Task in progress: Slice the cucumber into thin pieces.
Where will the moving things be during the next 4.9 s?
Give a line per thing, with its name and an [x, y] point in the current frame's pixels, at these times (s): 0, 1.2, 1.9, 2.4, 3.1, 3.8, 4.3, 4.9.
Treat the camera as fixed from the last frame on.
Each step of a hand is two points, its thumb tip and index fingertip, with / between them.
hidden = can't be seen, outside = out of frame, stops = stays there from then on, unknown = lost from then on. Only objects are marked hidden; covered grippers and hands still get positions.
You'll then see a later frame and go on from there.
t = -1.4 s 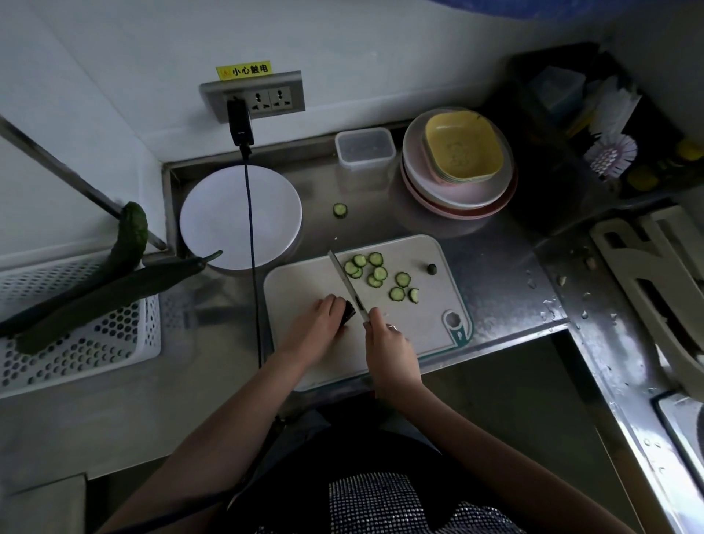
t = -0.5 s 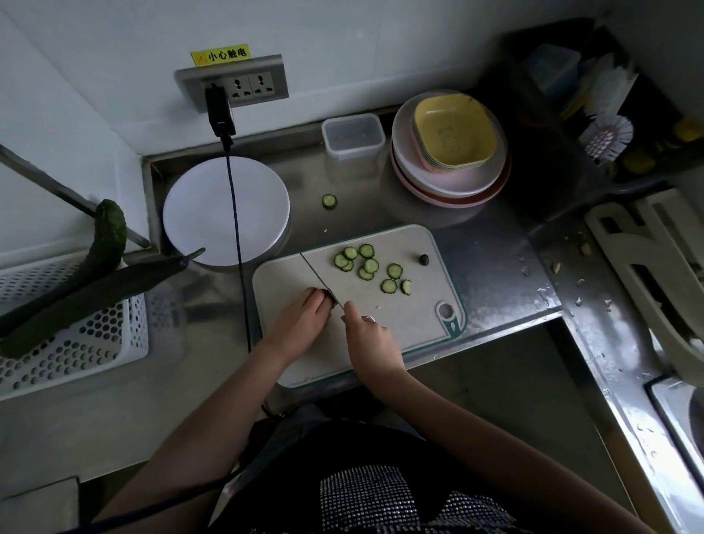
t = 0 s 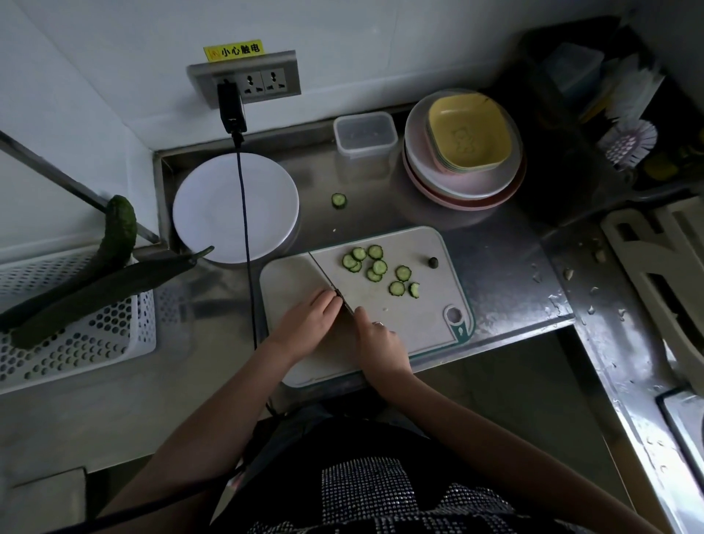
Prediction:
left hand: [321, 324]/[332, 304] [318, 325]/[332, 305] [316, 332]/[328, 310] [317, 331]/[330, 307] [311, 331]/[325, 313] [320, 327]/[329, 312] [316, 333]/[330, 313] [308, 340]/[324, 313]
right hand: [364, 334]/[360, 324] [357, 324]/[362, 325] [368, 319]/[372, 320] [356, 330]/[361, 329] [359, 330]/[361, 331] [358, 332]/[364, 333] [364, 341]/[364, 337] [356, 329]/[362, 334]

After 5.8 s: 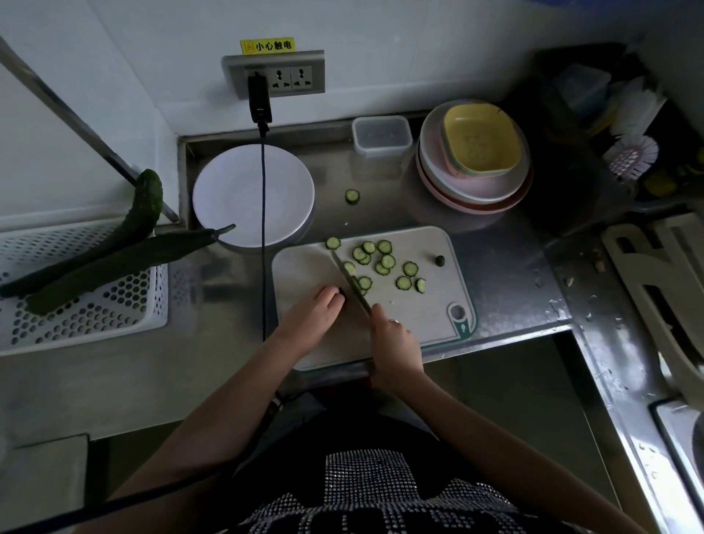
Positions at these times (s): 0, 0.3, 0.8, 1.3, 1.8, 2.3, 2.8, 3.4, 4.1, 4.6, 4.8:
kitchen knife with black handle: [354, 286] [350, 286] [343, 291] [356, 289] [340, 289] [342, 294] [339, 295] [339, 298] [358, 289] [338, 292] [335, 292]
right hand: [380, 327]/[377, 323] [367, 320]/[371, 323] [364, 329]/[363, 325] [377, 327]/[378, 324] [356, 322]/[361, 323] [367, 332]/[366, 329] [357, 324]/[363, 328] [363, 332]/[361, 333] [370, 316]/[372, 326] [356, 323]/[361, 327] [353, 324]/[358, 327]

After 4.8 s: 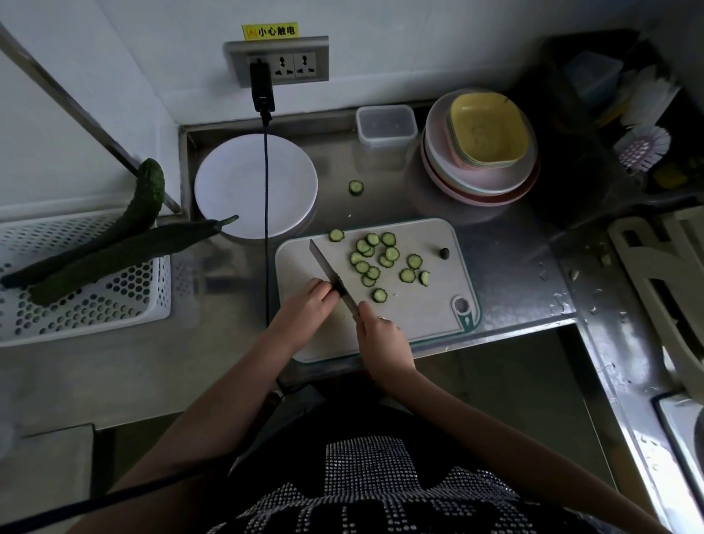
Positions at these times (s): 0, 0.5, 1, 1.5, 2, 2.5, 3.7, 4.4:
kitchen knife with black handle: [339, 284] [338, 289] [347, 278] [342, 281] [339, 285] [347, 281] [359, 278] [340, 277]
right hand: [357, 316]/[362, 320] [363, 325]/[361, 322] [364, 309]/[369, 313] [359, 312]/[366, 314] [369, 321]/[366, 319] [365, 310]/[370, 316] [371, 306]/[372, 308] [360, 310]/[362, 315]

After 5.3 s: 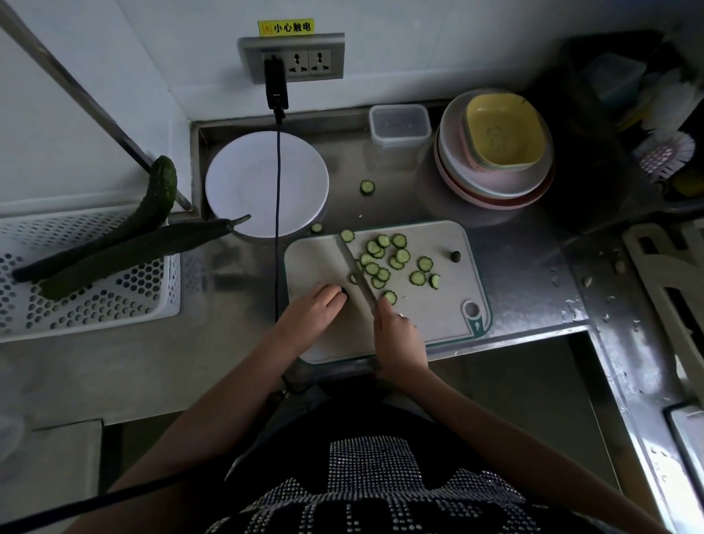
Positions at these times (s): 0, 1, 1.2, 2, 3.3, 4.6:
kitchen knife with black handle: [361, 281] [348, 289] [357, 282] [347, 286] stops
right hand: [377, 313]/[380, 315] [368, 319]/[371, 321] [374, 313]/[378, 318] [366, 316]/[372, 320] [366, 322]/[371, 323] [364, 323]/[368, 324]

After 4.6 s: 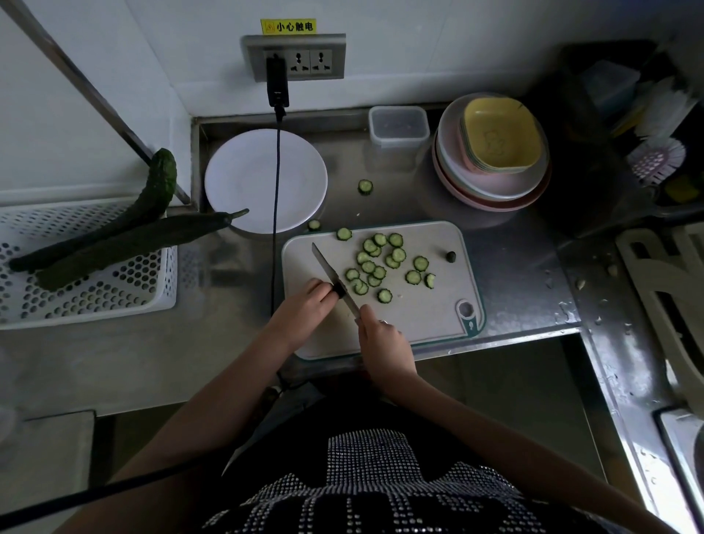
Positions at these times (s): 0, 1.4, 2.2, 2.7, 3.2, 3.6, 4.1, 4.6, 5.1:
kitchen knife with black handle: [340, 286] [338, 286] [349, 282] [370, 286] [389, 294] [402, 299] [404, 302] [346, 284] [341, 299]
left hand: [318, 310]/[331, 295] [312, 317]/[327, 298] [312, 312]/[322, 303] [351, 295]/[352, 282] [382, 305]/[374, 275] [373, 288]/[365, 280] [373, 272]/[370, 247] [307, 320]/[322, 299] [308, 319]/[314, 307]
right hand: [359, 320]/[363, 321] [357, 319]/[361, 320] [365, 314]/[368, 321] [388, 310]/[393, 302] [402, 326]/[411, 307] [418, 322]/[424, 312] [426, 325]/[427, 315] [368, 322]/[367, 308] [372, 337]/[365, 326]

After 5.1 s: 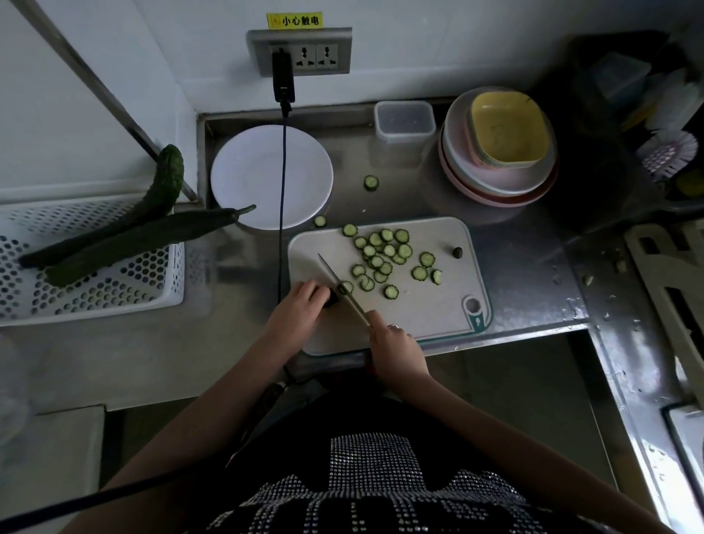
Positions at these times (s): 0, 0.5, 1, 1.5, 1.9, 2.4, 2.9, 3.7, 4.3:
kitchen knife with black handle: [348, 295] [351, 293] [352, 287] [361, 283] [356, 282] [351, 286] [352, 293] [374, 281] [369, 287]
short dark green cucumber piece: [331, 297] [332, 301] [330, 302] [347, 297] [348, 297] [347, 297] [346, 297] [364, 293] [362, 294]
left hand: [315, 315]/[321, 303] [314, 317]/[322, 306] [315, 319]/[320, 309] [326, 319]/[339, 303] [334, 314]/[349, 297] [334, 314]/[349, 299] [333, 307]/[344, 300] [347, 312]/[358, 298] [344, 312]/[358, 299]
right hand: [378, 333]/[372, 322] [373, 326]/[371, 320] [371, 317]/[371, 318] [378, 318]/[374, 314] [377, 321]/[374, 318] [373, 324]/[375, 317] [380, 329]/[378, 325] [389, 318]/[392, 317] [388, 324]/[388, 321]

